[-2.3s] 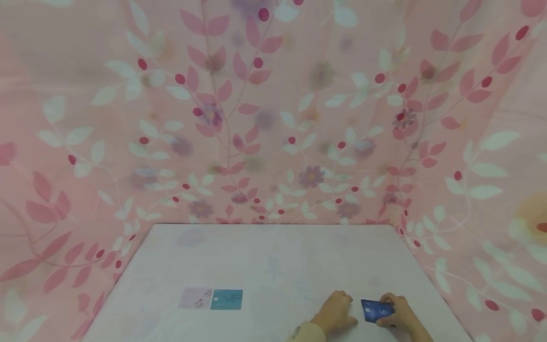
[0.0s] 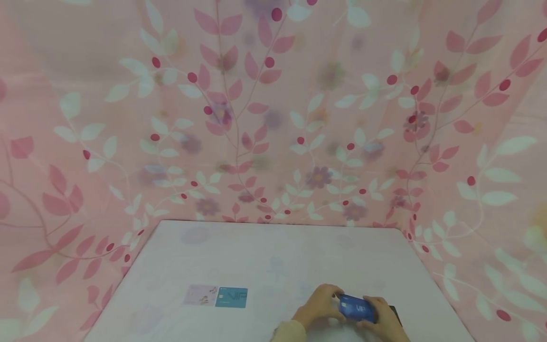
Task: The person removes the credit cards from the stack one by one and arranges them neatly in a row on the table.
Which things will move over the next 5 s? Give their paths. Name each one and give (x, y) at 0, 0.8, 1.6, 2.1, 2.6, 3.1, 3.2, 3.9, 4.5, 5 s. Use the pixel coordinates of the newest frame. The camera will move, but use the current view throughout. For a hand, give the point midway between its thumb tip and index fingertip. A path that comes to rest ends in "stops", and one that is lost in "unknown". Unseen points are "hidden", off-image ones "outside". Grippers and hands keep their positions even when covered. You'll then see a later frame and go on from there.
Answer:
dark blue credit card: (357, 308) (339, 301) (317, 296) (302, 292) (288, 291) (280, 290) (280, 290) (274, 293) stops
left hand: (343, 310) (327, 303) (304, 296) (288, 294) (275, 293) (267, 293) (266, 293) (261, 296) stops
right hand: (360, 314) (348, 307) (326, 300) (310, 297) (296, 296) (287, 295) (287, 295) (282, 296) stops

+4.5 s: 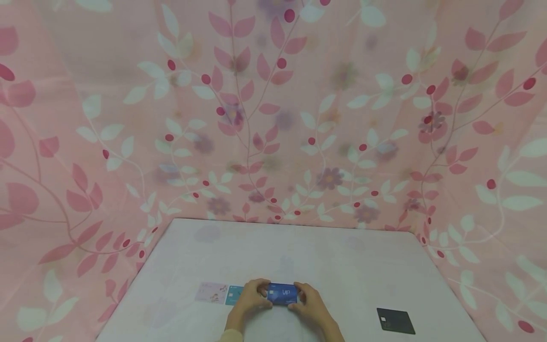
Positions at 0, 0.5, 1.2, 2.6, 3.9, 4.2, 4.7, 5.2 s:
dark blue credit card: (282, 294) (281, 291) (276, 293) (272, 293) (272, 296) stops
left hand: (269, 297) (268, 295) (263, 296) (259, 298) (258, 298) stops
right hand: (289, 297) (288, 295) (283, 296) (279, 298) (280, 300) stops

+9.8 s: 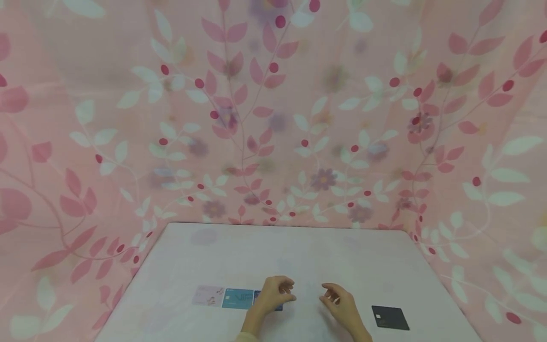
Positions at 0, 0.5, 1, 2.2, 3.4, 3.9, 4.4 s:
left hand: (293, 293) (315, 293) (333, 293) (360, 312) (359, 323) stops
right hand: (320, 294) (336, 299) (354, 301) (390, 323) (395, 323) (395, 324) (393, 330)

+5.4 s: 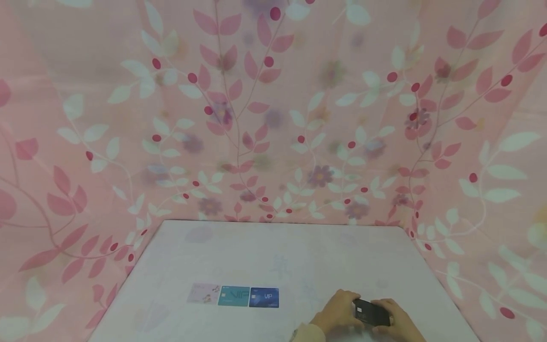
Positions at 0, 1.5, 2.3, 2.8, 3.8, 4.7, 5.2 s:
black credit card: (372, 313) (349, 302) (329, 293) (319, 292) (300, 292) (294, 291) (291, 291)
left hand: (362, 314) (336, 303) (315, 294) (306, 294) (287, 295) (282, 293) (279, 293)
right hand: (373, 320) (356, 307) (335, 298) (326, 296) (306, 296) (300, 294) (295, 294)

